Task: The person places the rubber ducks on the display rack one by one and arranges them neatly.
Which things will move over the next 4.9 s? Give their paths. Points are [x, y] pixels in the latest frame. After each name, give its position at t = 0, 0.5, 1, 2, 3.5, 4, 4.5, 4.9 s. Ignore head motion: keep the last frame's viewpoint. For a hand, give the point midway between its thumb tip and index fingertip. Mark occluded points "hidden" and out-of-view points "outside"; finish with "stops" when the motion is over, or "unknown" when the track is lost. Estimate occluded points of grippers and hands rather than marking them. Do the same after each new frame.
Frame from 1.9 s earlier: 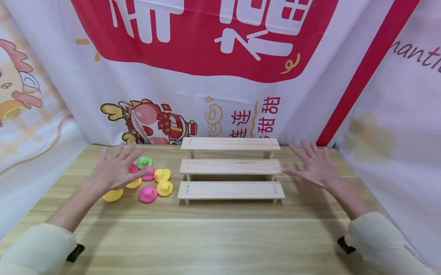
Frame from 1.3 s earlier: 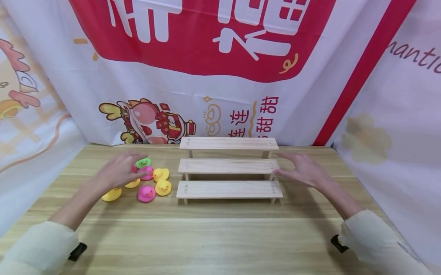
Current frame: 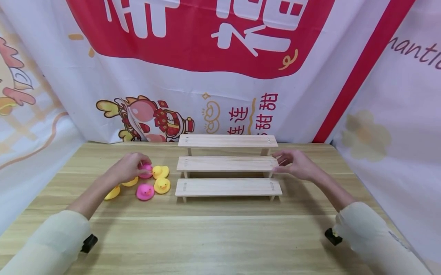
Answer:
pink rubber duck: [145, 171] [146, 169] [147, 167] [152, 163] [165, 144] [174, 139] [185, 138] [196, 136]
left hand: [149, 170] [148, 167] [149, 166] [152, 160] [164, 140] [173, 135] [185, 133] [195, 132]

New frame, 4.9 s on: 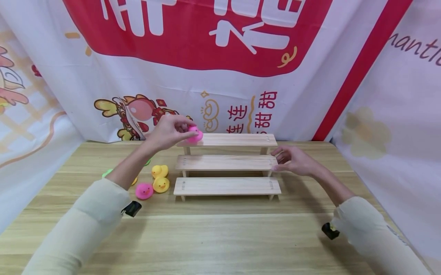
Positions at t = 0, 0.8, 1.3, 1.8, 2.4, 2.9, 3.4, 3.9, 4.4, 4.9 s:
pink rubber duck: [194, 135] [218, 132] [229, 132] [239, 133] [254, 138] [258, 137] stops
left hand: [194, 131] [218, 128] [230, 128] [240, 129] [256, 135] [260, 134] [260, 134] [261, 133] [251, 136] [232, 146]

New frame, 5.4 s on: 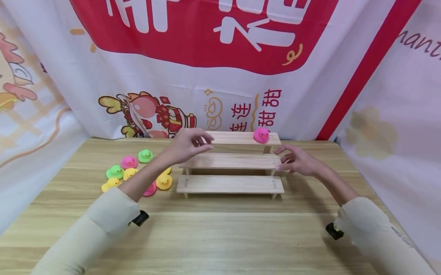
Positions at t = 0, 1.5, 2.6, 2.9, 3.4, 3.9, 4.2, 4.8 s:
green rubber duck: [145, 156] [145, 156] [146, 155] [148, 155] [151, 151] [153, 149] [156, 148] [162, 141]
left hand: [210, 145] [146, 150] [149, 152] [149, 151] [152, 148] [154, 147] [157, 145] [161, 137]

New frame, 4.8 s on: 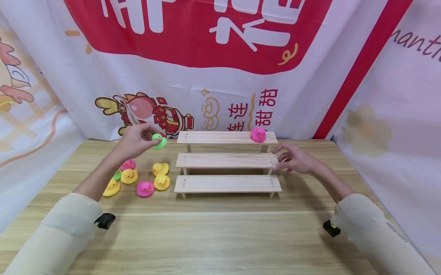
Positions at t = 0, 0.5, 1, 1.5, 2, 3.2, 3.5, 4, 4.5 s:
green rubber duck: [158, 141] [165, 135] [174, 130] [189, 126] [205, 128] [223, 131] [226, 133] [229, 135] [229, 135]
left hand: [158, 138] [164, 131] [172, 125] [189, 123] [204, 125] [223, 129] [226, 129] [230, 132] [230, 134]

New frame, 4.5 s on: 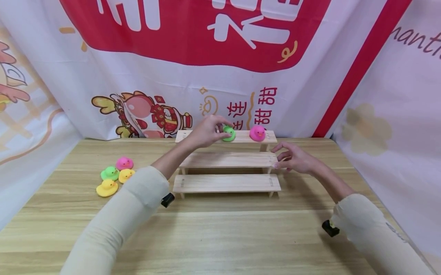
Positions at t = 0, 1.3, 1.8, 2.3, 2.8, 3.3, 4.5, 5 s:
left hand: [229, 133] [222, 128] [199, 129] [178, 136] [158, 142] [135, 152] [125, 161] [130, 156]

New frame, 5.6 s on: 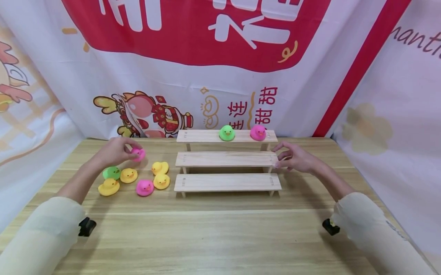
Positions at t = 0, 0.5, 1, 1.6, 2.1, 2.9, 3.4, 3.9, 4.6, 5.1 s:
pink rubber duck: [138, 154] [144, 151] [149, 150] [152, 144] [162, 139] [170, 133] [183, 131] [192, 131] [201, 132] [201, 132]
left hand: [139, 154] [144, 149] [147, 148] [151, 142] [159, 137] [168, 129] [181, 127] [190, 127] [199, 130] [199, 130]

